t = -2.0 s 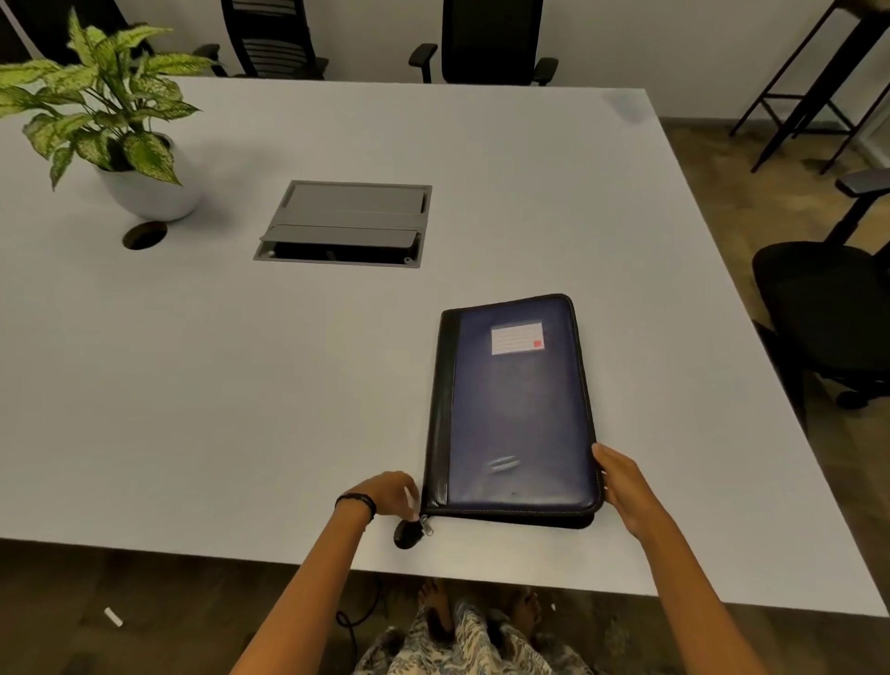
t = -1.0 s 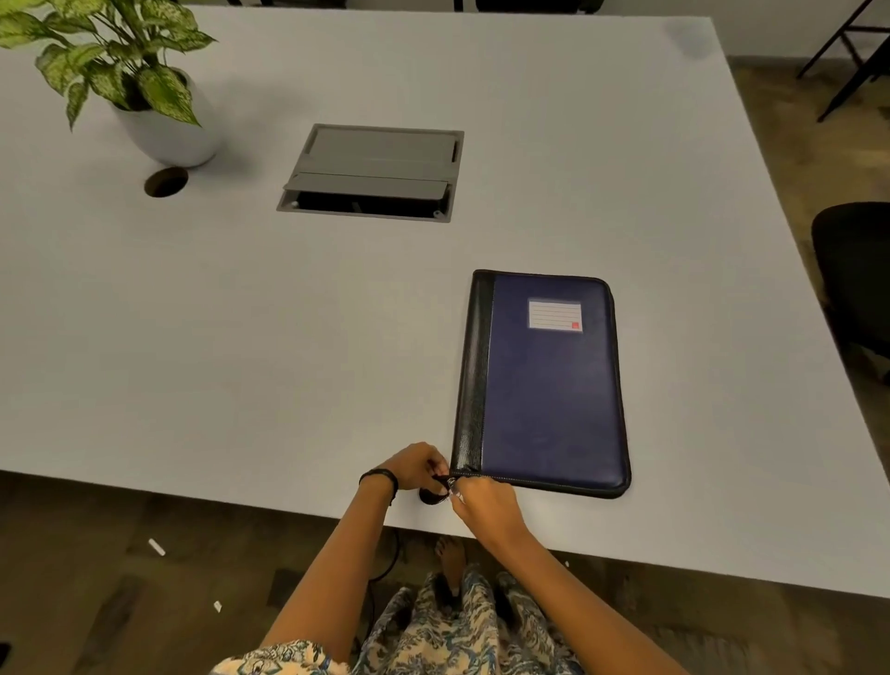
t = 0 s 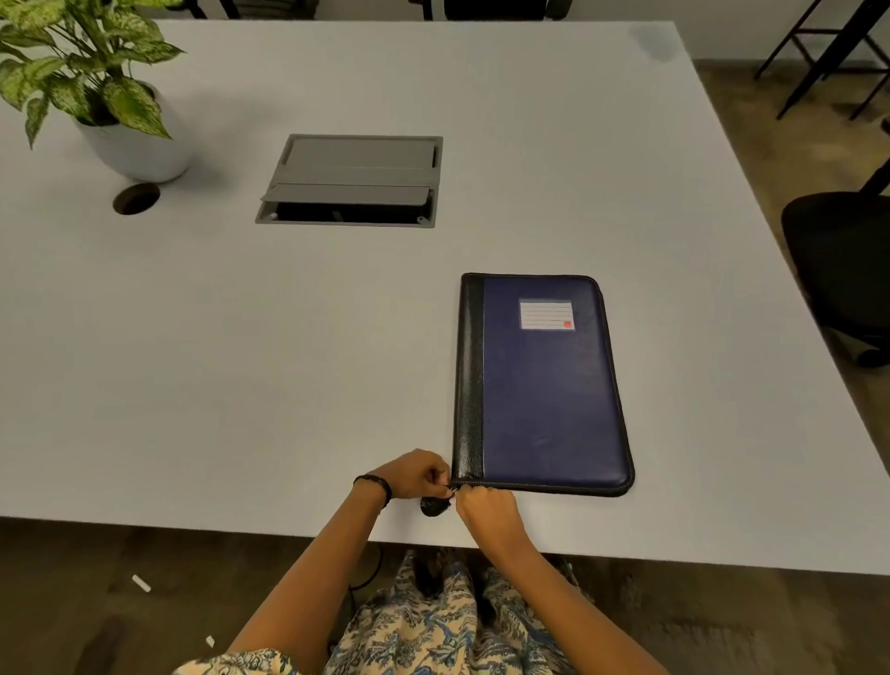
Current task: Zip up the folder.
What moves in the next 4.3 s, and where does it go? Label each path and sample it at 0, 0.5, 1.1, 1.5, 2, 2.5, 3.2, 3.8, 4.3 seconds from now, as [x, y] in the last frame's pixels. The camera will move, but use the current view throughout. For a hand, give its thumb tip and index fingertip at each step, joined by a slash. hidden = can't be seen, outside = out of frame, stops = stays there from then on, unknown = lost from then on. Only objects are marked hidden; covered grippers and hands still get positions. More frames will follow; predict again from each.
left hand: [448, 492]/[439, 491] [442, 487]/[436, 486] [441, 486]/[435, 487] [442, 483]/[432, 485] [530, 493]/[549, 421] [524, 490]/[552, 422] [521, 491]/[552, 423] [516, 486]/[551, 427] [619, 477]/[636, 482]
right hand: [476, 556]/[479, 539] [487, 551]/[489, 534] [575, 550]/[568, 540] [555, 539]/[564, 537] [555, 520]/[560, 519] [549, 516]/[557, 517] [568, 523]/[574, 529] [645, 503]/[649, 510] [639, 465]/[632, 465]

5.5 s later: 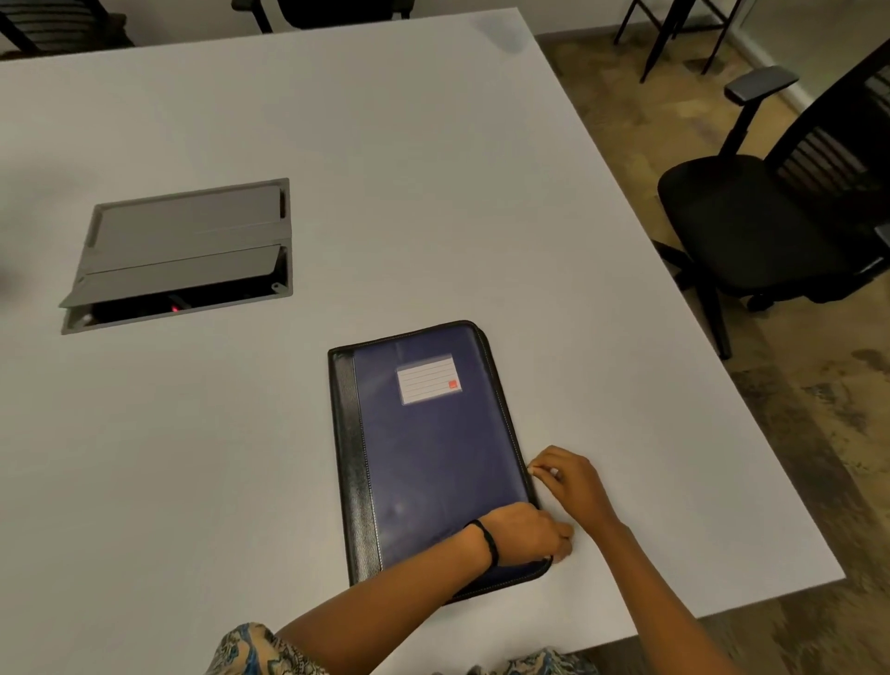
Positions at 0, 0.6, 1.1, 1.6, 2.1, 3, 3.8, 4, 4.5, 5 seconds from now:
left hand: [545, 540]/[558, 540] [535, 515]/[550, 517] [531, 530]/[538, 531] [501, 377]/[491, 372] [496, 362]/[493, 367] [467, 314]/[463, 320] [365, 334]/[368, 337] [341, 341]/[346, 347] [313, 352]/[315, 361] [320, 408]/[320, 424]
right hand: [533, 468]/[530, 470] [523, 448]/[521, 449] [502, 385]/[504, 388] [504, 380]/[499, 381] [505, 389]/[501, 398] [495, 393]/[500, 401] [487, 396]/[492, 403] [488, 396]/[491, 403] [488, 395]/[492, 407] [497, 421]/[504, 426]

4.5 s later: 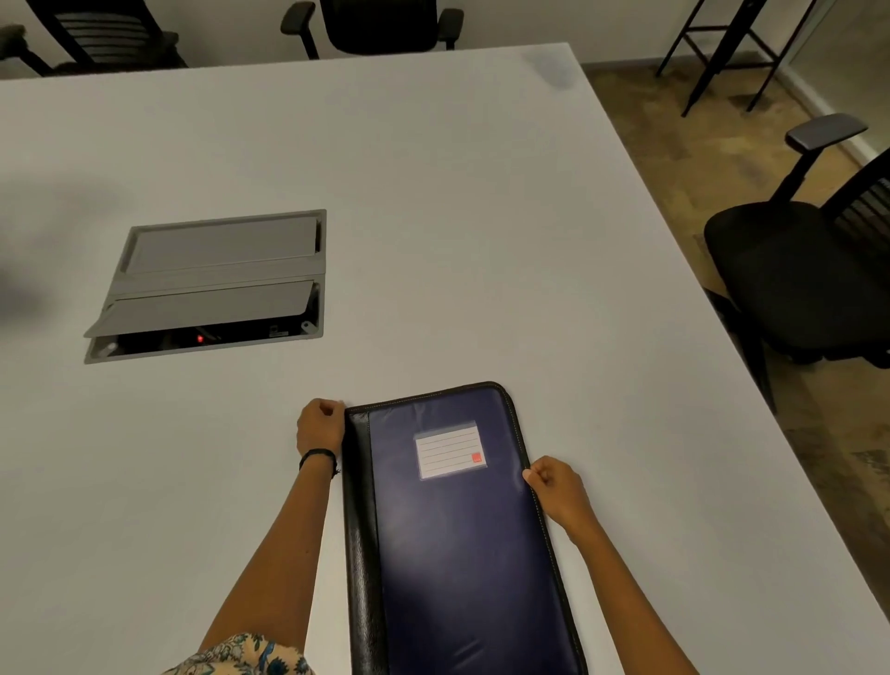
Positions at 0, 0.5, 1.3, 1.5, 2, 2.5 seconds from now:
blue zip folder with black spine: [458, 536] [456, 539] [455, 563] [449, 561] [408, 550] [407, 554]
left hand: [340, 404]/[342, 413] [344, 469]/[343, 487] [388, 645]/[353, 667] [375, 641]/[345, 655] [317, 616]/[295, 630] [320, 626]/[297, 630]
right hand: [528, 467]/[531, 482] [537, 501]/[544, 505] [561, 630]/[566, 604] [553, 631]/[559, 603] [505, 617]/[515, 594] [519, 613]/[514, 582]

